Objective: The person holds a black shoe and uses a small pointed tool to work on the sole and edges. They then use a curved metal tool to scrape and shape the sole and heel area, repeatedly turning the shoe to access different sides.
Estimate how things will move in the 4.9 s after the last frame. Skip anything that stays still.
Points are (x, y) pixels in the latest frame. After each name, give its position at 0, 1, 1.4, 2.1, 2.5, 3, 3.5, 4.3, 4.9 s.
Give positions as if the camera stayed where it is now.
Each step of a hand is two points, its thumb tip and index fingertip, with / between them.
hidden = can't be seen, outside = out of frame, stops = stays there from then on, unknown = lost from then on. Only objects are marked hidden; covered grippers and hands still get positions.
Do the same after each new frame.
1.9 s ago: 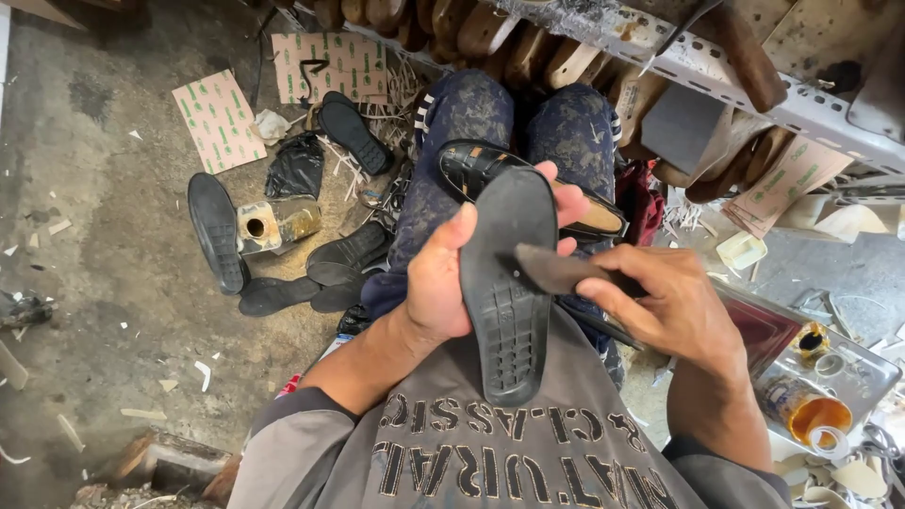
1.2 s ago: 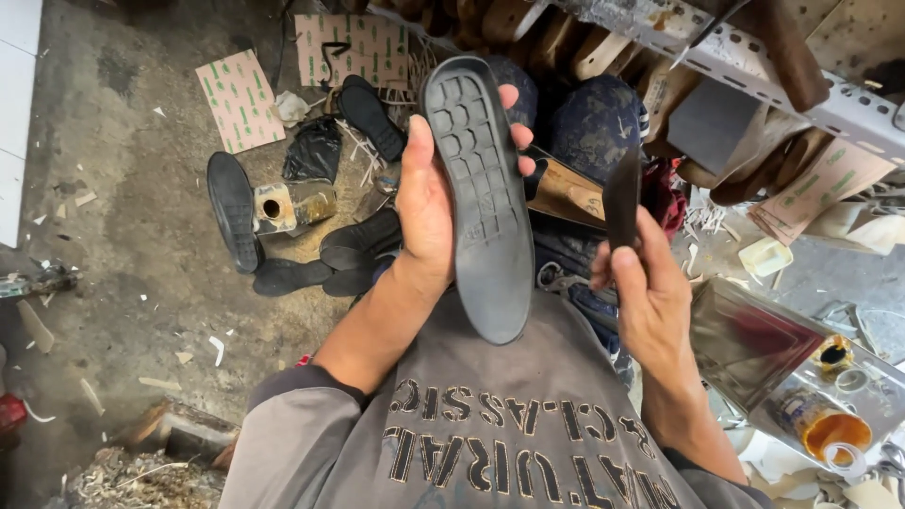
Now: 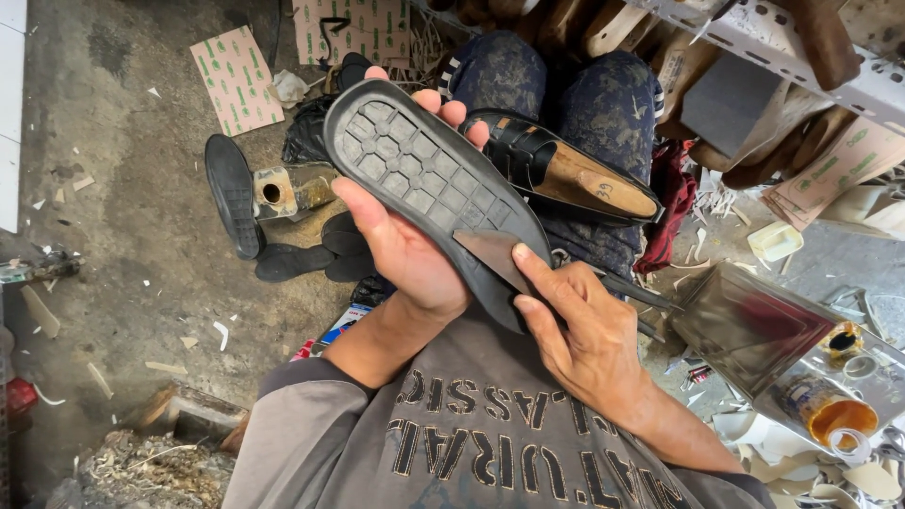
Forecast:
black rubber sole: (436, 198) (512, 244) (530, 260) (532, 275) (523, 267) (552, 273) (506, 207) (379, 151) (421, 81)
black leather shoe on wooden last: (559, 170) (559, 170) (559, 170) (559, 170) (559, 170) (559, 170) (559, 170) (559, 170) (480, 120)
flat steel knife: (502, 260) (629, 197) (586, 195) (594, 217) (597, 222) (589, 152) (750, 124) (894, 36) (894, 36)
left hand: (336, 187)/(370, 83) (438, 167)/(496, 91) (474, 177)/(532, 118) (486, 216)/(553, 145) (477, 189)/(544, 127) (517, 192)/(536, 121) (425, 166)/(466, 77) (314, 119)/(379, 69) (406, 115)/(429, 12)
right hand: (526, 299)/(525, 254) (623, 246)/(651, 186) (599, 241)/(618, 186) (613, 256)/(628, 217) (617, 266)/(652, 215) (565, 163)/(565, 152) (690, 175)/(674, 187) (592, 204)/(608, 104) (521, 201)/(560, 135)

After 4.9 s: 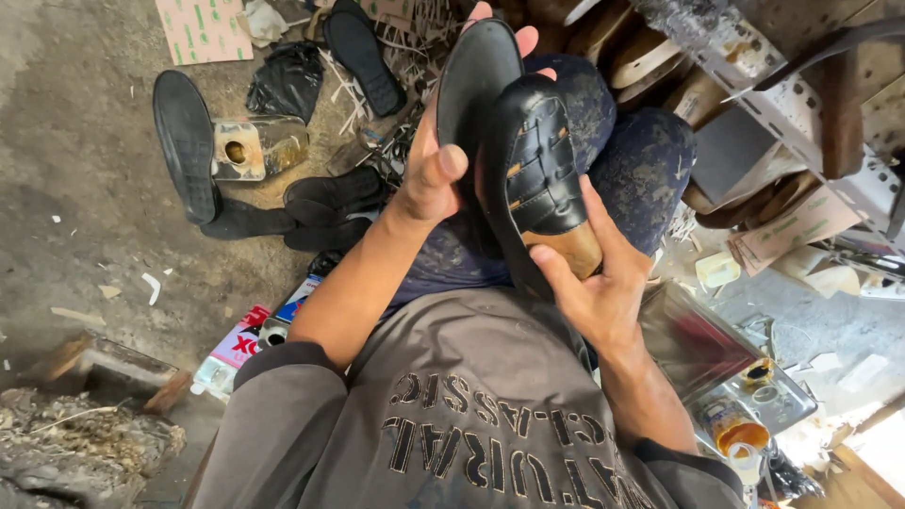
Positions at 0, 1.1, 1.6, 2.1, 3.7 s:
black rubber sole: (467, 106) (471, 186) (485, 237) (496, 267) (593, 174)
black leather shoe on wooden last: (540, 184) (496, 119) (518, 257) (564, 321) (903, 143)
left hand: (456, 158)/(482, 17) (529, 215)/(524, 78) (527, 259)/(549, 134) (560, 321)/(579, 212) (642, 162)/(689, 143)
right hand: (540, 244)/(593, 185) (533, 255)/(584, 198) (540, 347)/(594, 251) (547, 356)/(598, 265) unknown

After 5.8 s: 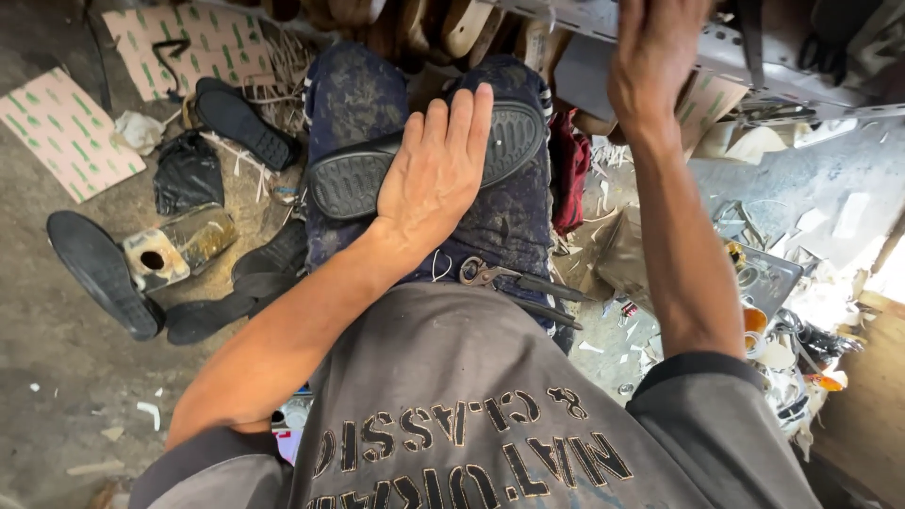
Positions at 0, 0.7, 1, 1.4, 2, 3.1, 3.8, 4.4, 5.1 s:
black rubber sole: (417, 158) (422, 168) (424, 161) (430, 171) (360, 202) (484, 98) (476, 116) (448, 234) (425, 246)
black leather shoe on wooden last: (375, 146) (371, 156) (373, 149) (381, 157) (370, 119) (432, 105) (432, 121) (427, 200) (416, 210)
wooden-handled cobbler's hammer: hidden (612, 189) (583, 186) (570, 192) outside (596, 43) stops
left hand: (456, 134)/(482, 91) (460, 132)/(483, 93) (466, 132)/(487, 91) (468, 135)/(488, 92) (337, 110)/(350, 41) (447, 138)/(408, 64) (456, 159)/(419, 88) (470, 241)/(407, 129) (437, 253)/(414, 150)
right hand: (645, 4)/outside (584, 214)/(591, 185) (555, 212)/(558, 190) (553, 198)/(565, 206) (581, 45)/(596, 1) (483, 82)/(478, 37) (494, 21)/(430, 7) (537, 164)/(490, 94) (474, 239)/(484, 140)

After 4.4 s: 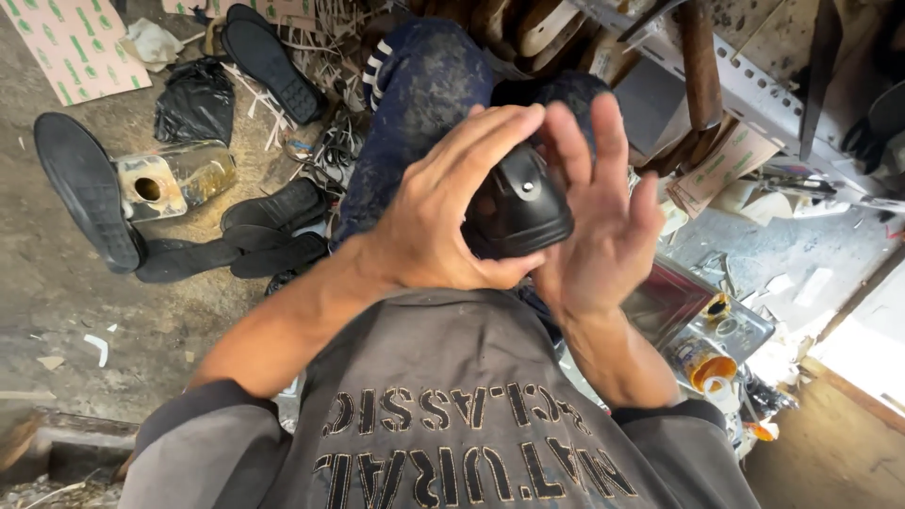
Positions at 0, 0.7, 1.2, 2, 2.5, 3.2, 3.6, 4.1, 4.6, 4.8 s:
black rubber sole: (530, 238) (507, 246) (530, 255) (512, 260) (504, 264) (454, 243) (453, 219) (474, 205) (488, 201) (489, 200)
black leather shoe on wooden last: (516, 198) (507, 206) (527, 216) (506, 225) (498, 227) (437, 200) (442, 183) (466, 173) (480, 173) (482, 171)
thin pointed stick: hidden hidden hidden (614, 315) (591, 291) (539, 224) (539, 155) (554, 176) (489, 226) (495, 231)
left hand: (542, 247)/(525, 121) (513, 254)/(525, 145) (532, 264)/(550, 162) (509, 266)/(535, 193) (505, 263)/(523, 198) (414, 264)/(407, 198) (383, 248)/(372, 198) (429, 218)/(475, 209) (417, 217)/(479, 211) (420, 222)/(480, 209)
right hand: (644, 187)/(602, 104) (542, 245)/(586, 150) unknown

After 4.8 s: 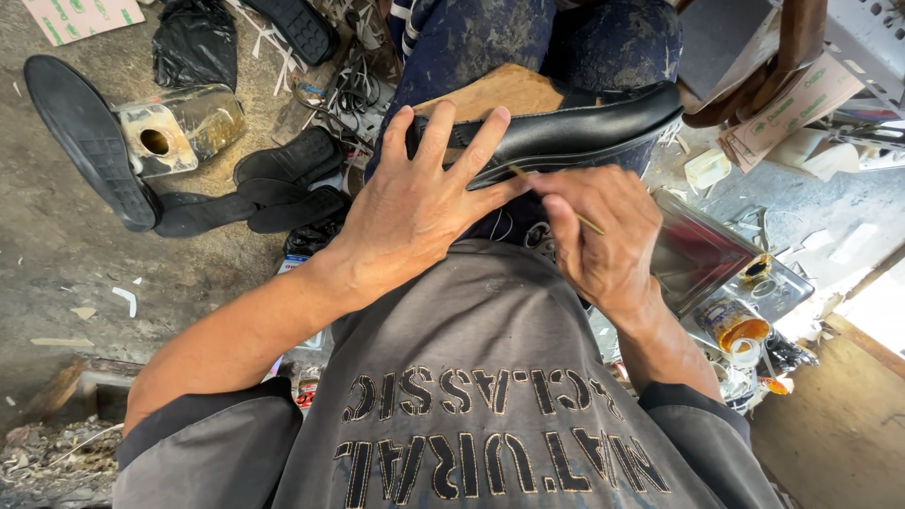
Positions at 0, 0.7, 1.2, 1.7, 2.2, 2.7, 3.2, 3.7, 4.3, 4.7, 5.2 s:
black rubber sole: (544, 161) (544, 163) (543, 171) (553, 169) (557, 166) (561, 162) (559, 164) (548, 164) (604, 228) (590, 258) (594, 274)
black leather shoe on wooden last: (537, 127) (535, 128) (533, 133) (550, 128) (547, 125) (548, 124) (556, 126) (547, 124) (617, 152) (601, 185) (605, 204)
thin pointed stick: (557, 201) (715, 192) (658, 106) (610, 197) (668, 188) (722, 174) (735, 153) (747, 127) (736, 189) (677, 207) (737, 271)
left hand: (463, 185)/(533, 172) (446, 185)/(539, 168) (459, 185)/(561, 170) (485, 176)/(570, 164) (476, 167)/(576, 163) (449, 165)/(573, 163) (447, 168)/(573, 165) (443, 168)/(559, 169) (553, 132)/(573, 89) (608, 275)/(599, 160) (631, 267)/(607, 159)
right hand: (559, 199)/(540, 183) (703, 174)/(672, 160) (602, 164)/(639, 93) (610, 205)/(586, 187) (680, 187)/(644, 187) (728, 171)/(684, 169) (754, 155)/(704, 151) (756, 130)/(712, 120) (635, 258)/(716, 180) (590, 276)/(645, 205) (701, 309)/(704, 272)

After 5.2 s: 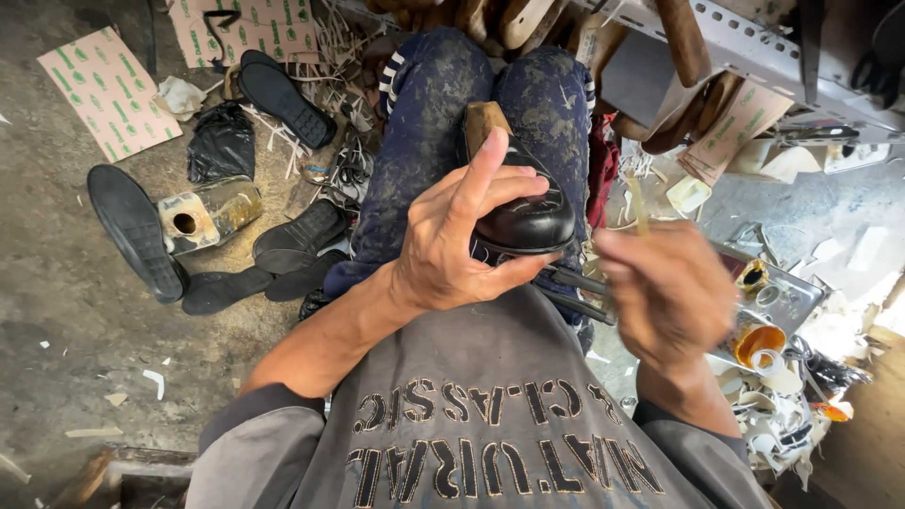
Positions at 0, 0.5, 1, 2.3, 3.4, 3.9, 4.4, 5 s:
black rubber sole: (520, 250) (528, 249) (527, 246) (519, 246) (480, 205) (486, 198) (487, 193) (493, 185)
black leather shoe on wooden last: (516, 191) (522, 190) (521, 189) (496, 189) (495, 170) (481, 158) stops
thin pointed stick: (643, 233) (806, 221) (619, 318) (575, 300) (526, 173) (520, 170) (475, 228) (573, 193)
left hand: (561, 247)/(497, 149) (567, 244)/(510, 153) (564, 244)/(508, 147) (499, 262)/(418, 154) (424, 218)/(404, 176) (421, 204)/(470, 204) (450, 225)/(441, 192) (417, 203)/(460, 205)
right hand: (624, 272)/(618, 239) (725, 284)/(721, 264) (619, 339)/(595, 294) (587, 307)/(545, 286) (497, 203)/(503, 166) (484, 202)/(494, 163) (469, 230)/(452, 222) (577, 181)/(551, 189)

